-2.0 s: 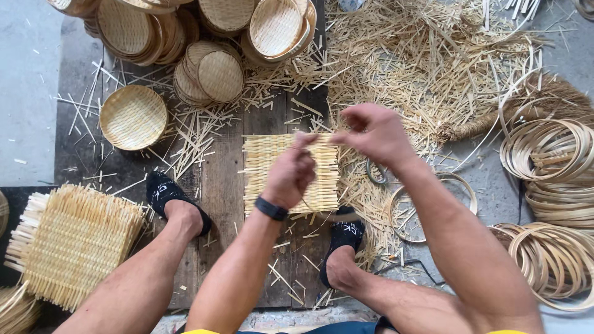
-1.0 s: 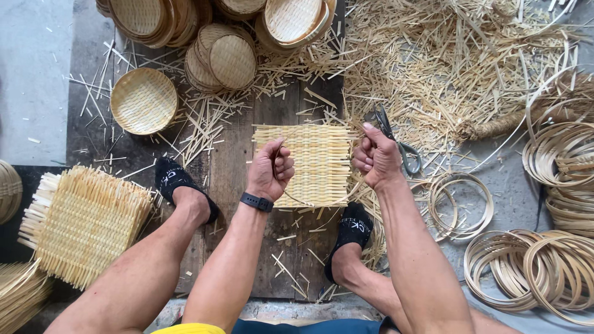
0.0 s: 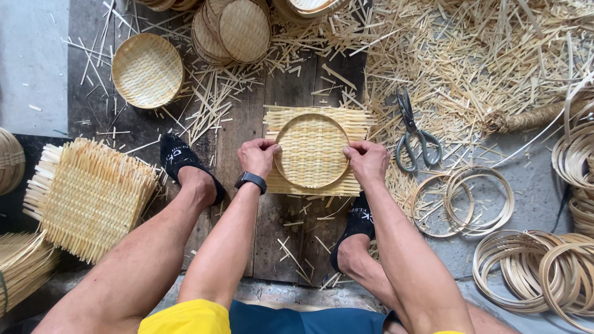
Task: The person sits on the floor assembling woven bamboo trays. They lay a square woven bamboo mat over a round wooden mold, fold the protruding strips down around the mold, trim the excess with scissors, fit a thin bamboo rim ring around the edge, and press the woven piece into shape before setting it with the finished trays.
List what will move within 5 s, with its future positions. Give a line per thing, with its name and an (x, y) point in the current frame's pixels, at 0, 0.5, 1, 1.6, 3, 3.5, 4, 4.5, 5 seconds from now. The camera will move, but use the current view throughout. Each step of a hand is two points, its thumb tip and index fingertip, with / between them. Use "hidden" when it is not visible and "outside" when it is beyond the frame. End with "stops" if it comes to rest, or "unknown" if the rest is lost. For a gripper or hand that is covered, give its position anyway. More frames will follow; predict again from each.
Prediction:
round wooden mold: hidden hidden hidden hidden hidden (306, 150) (307, 151) (315, 159) (318, 161)
large metal scissors: (412, 133) (412, 133) (412, 133) (412, 133) (412, 133) (411, 135) (405, 145) (367, 160) (365, 152)
left hand: (276, 146)/(272, 142) (274, 145)/(270, 141) (280, 146)/(276, 142) (303, 122)/(303, 109) (322, 134)/(311, 123) (306, 190)/(301, 175) (330, 166)/(323, 136) (337, 174)/(316, 136) (327, 185)/(328, 142)
right hand: (347, 149)/(350, 145) (345, 147)/(348, 143) (348, 149)/(353, 143) (316, 171)/(325, 134) (406, 93)/(403, 96) (406, 163)/(418, 154) (395, 168)/(399, 161) (369, 177)/(389, 164) (375, 163)/(385, 155)

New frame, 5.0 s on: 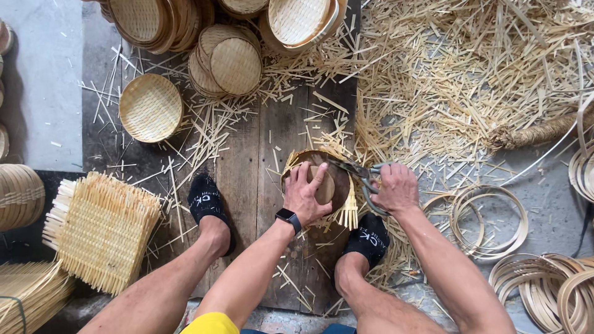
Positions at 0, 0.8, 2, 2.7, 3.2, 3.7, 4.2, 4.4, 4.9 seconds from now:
woven bamboo mat: (317, 183) (314, 186) (308, 180) (306, 175) (312, 174) (317, 179) (318, 183) (316, 184) (319, 190)
large metal scissors: (364, 173) (361, 170) (362, 171) (367, 174) (371, 171) (362, 167) (361, 170) (368, 173) (413, 153)
left hand: (327, 207)/(325, 165) (330, 202)/(322, 162) (330, 207)/(334, 168) (333, 205)/(321, 160) (336, 202)/(321, 158) (333, 206)/(337, 166) (316, 215)/(339, 183) (310, 216)/(338, 188) (315, 164)/(297, 146)
right hand: (377, 183)/(387, 174) (375, 184)/(387, 173) (379, 177)/(387, 169) (386, 178)/(392, 176) (381, 178)/(393, 171) (375, 178)/(392, 168) (374, 179)/(387, 169) (388, 173)/(393, 174) (391, 178)/(417, 164)

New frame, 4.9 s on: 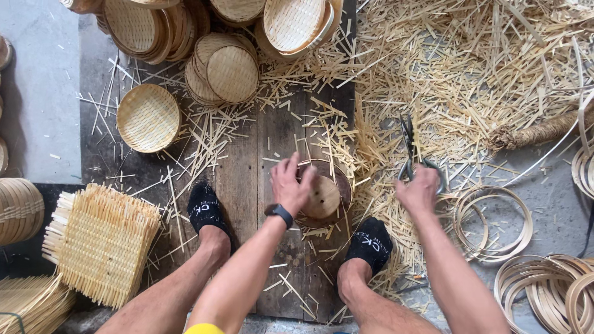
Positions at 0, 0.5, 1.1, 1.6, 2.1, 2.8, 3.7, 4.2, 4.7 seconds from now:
woven bamboo mat: (319, 195) hidden hidden (325, 192) (324, 193) (310, 184) (289, 178) (285, 176) (276, 166)
thin bamboo rim ring: hidden hidden (326, 196) (326, 192) (325, 192) (311, 183) (290, 178) (286, 176) (278, 166)
round wooden mold: (319, 195) (326, 203) (328, 201) (329, 189) (327, 192) (319, 187) (368, 189) (350, 209) (352, 192)
left hand: (315, 169)/(297, 152) (328, 164)/(323, 163) (301, 182)/(296, 179) (300, 192)/(303, 191) (307, 199)/(307, 203) (294, 192)/(291, 179) (254, 154)/(264, 161) (327, 169)/(307, 154) (285, 199)/(291, 189)
right hand: (392, 181)/(418, 166) (347, 187)/(350, 184) (354, 198)/(355, 198) (355, 204)/(352, 204) (350, 207)/(349, 208) (402, 176)/(395, 171) (392, 196)/(370, 181) (373, 218)/(360, 205) (360, 200)/(371, 173)

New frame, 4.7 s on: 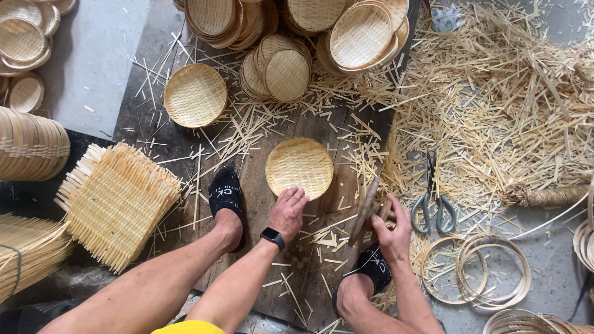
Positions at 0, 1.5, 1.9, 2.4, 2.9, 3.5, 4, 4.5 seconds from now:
woven bamboo mat: (299, 170) (339, 197) (340, 198) (342, 199) (344, 201) (347, 200) (212, 100) (197, 96)
thin bamboo rim ring: (299, 170) (337, 198) (338, 198) (340, 199) (342, 200) (346, 199) (218, 100) (203, 97)
round wooden mold: (369, 211) hidden hidden hidden hidden hidden (354, 208) (354, 208)
left hand: (298, 203)/(306, 195) (302, 181)/(308, 184) (304, 183)/(308, 182) (306, 183)/(310, 182) (308, 185)/(311, 184) (323, 235)/(337, 219) (217, 134)/(228, 128) (209, 129)/(215, 121)
right hand: (373, 221)/(387, 198) (376, 214)/(371, 210) (375, 213)/(371, 208) (378, 209)/(373, 205) (380, 210)/(375, 205) (386, 210)/(382, 203) (393, 226)/(391, 224) (385, 233)/(392, 234)

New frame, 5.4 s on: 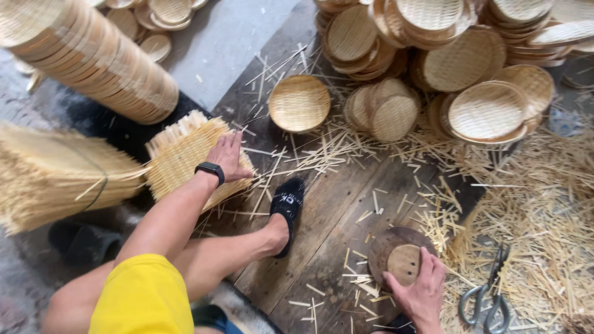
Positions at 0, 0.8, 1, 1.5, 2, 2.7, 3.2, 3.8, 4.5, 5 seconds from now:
round wooden mold: (403, 262) (431, 261) (402, 241) hidden hidden hidden hidden hidden hidden hidden
woven bamboo mat: (200, 165) (197, 169) (274, 130) (398, 241) (394, 241) (400, 243) stops
thin bamboo rim ring: hidden hidden hidden outside outside outside outside outside (481, 272) (444, 291)
left hand: (251, 175)/(238, 130) (216, 148)/(219, 153) (284, 152)/(291, 145) (372, 290)/(391, 267) (345, 215)/(340, 206) (320, 180)/(305, 159) (417, 243)/(428, 230) (484, 246)/(454, 288) (407, 185)/(417, 202) (416, 208)/(405, 218)
right hand: (387, 278)/(429, 250) (457, 278)/(450, 271) (423, 268)/(421, 261) (411, 265)/(417, 258) (404, 263)/(413, 257) outside outside (471, 305)/(481, 297) (538, 268)/(500, 257) (493, 260)/(483, 292)

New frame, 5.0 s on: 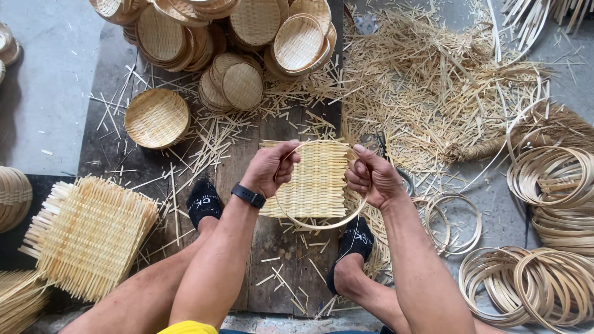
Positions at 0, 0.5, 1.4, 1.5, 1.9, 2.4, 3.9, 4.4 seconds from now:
thin bamboo rim ring: (321, 185) (310, 169) (302, 180) stops
left hand: (293, 144)/(290, 156) (272, 145)/(275, 152) (270, 178)/(265, 174) (270, 177)/(264, 173) (269, 178)/(264, 175) (270, 177)/(266, 174) (297, 154)/(300, 153) (297, 156)/(296, 160)
right hand: (361, 146)/(368, 171) (347, 165)/(344, 162) (333, 178)/(335, 173) (333, 176)/(335, 173) (330, 178)/(334, 174) (328, 177)/(333, 173) (297, 174)/(302, 161) (308, 153)/(304, 157)

